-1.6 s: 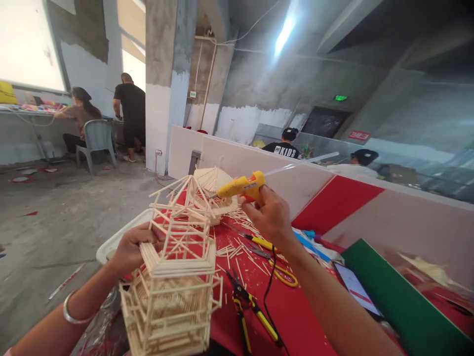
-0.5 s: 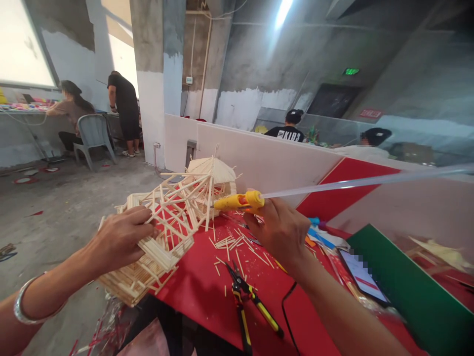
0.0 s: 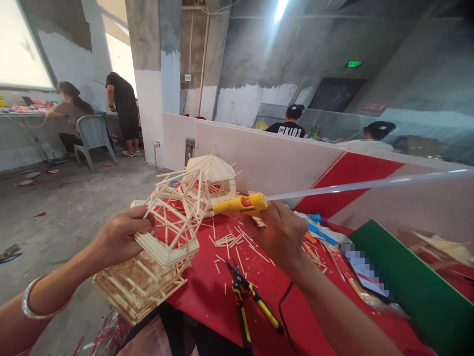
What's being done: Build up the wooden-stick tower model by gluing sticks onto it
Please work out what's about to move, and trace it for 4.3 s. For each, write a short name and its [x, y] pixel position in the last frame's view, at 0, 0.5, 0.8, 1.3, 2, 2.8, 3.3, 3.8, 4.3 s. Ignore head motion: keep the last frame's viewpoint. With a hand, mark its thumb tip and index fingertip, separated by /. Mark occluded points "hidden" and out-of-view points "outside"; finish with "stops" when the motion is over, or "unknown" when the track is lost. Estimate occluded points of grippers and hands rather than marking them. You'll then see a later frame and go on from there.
wooden-stick tower model: [164, 242] [164, 252] [166, 241] [166, 241] [167, 241] [169, 250] [176, 244] [183, 247] [193, 249]
yellow hot glue gun: [243, 205] [264, 207] [262, 205] [258, 195] [249, 190] [253, 190] [260, 189] [244, 198] [223, 199]
left hand: [156, 229]/[148, 241] [164, 226]/[162, 238] [158, 234]/[164, 237] [162, 230]/[171, 235] [157, 234]/[165, 237] [157, 243]/[165, 243] [164, 232]/[162, 244] [175, 237]/[171, 253] [182, 241]/[179, 258]
right hand: [251, 209]/[253, 204] [255, 217]/[264, 207] [251, 214]/[263, 206] [254, 204]/[268, 213] [246, 198]/[258, 198] [253, 199]/[265, 199] [254, 201]/[270, 205] [243, 206]/[253, 204] [227, 207]/[234, 199]

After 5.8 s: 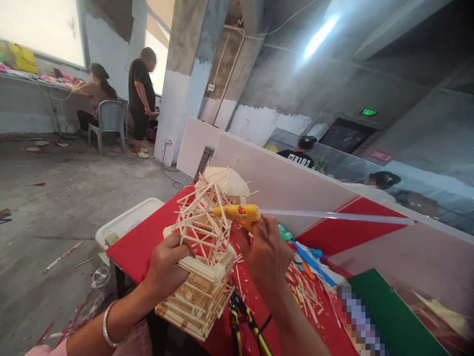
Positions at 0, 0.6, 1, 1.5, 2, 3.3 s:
wooden-stick tower model: [200, 260] [198, 265] [198, 279] [200, 282] [199, 283] hidden
yellow hot glue gun: [239, 214] [266, 207] [258, 201] [237, 206] [236, 207] [258, 196]
left hand: [192, 249]/[186, 265] [186, 247]/[179, 264] [178, 253]/[170, 262] [179, 257]/[173, 267] [178, 258]/[171, 270] unknown
right hand: [245, 223]/[250, 218] [256, 215]/[268, 221] [254, 211]/[265, 215] [245, 218]/[246, 214] [244, 219]/[245, 216] [251, 207]/[263, 215]

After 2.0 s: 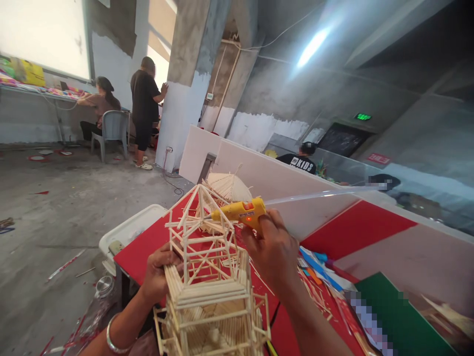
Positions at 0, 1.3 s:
yellow hot glue gun: [241, 212] [263, 200]
right hand: [250, 223]/[251, 221] [257, 211]/[269, 219]

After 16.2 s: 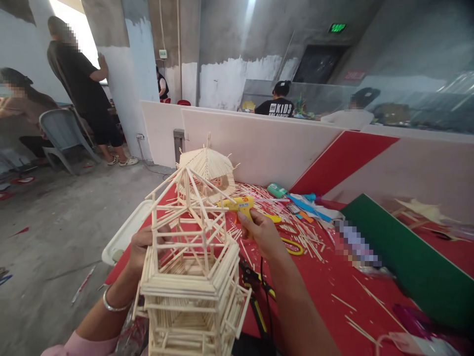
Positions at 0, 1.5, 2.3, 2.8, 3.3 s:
wooden-stick tower model: [189, 272] [188, 250] [180, 247] [186, 248] [187, 244]
yellow hot glue gun: [239, 206] [264, 207] [259, 201] [236, 204] [233, 208]
left hand: [168, 251]/[160, 259] [176, 238]/[169, 251] [168, 244]/[164, 256] [171, 248]/[169, 258] [173, 247]/[171, 257]
right hand: [239, 213]/[243, 223] [257, 220]/[259, 217] [252, 216]/[252, 216] [238, 214]/[238, 218] [232, 219]/[236, 218]

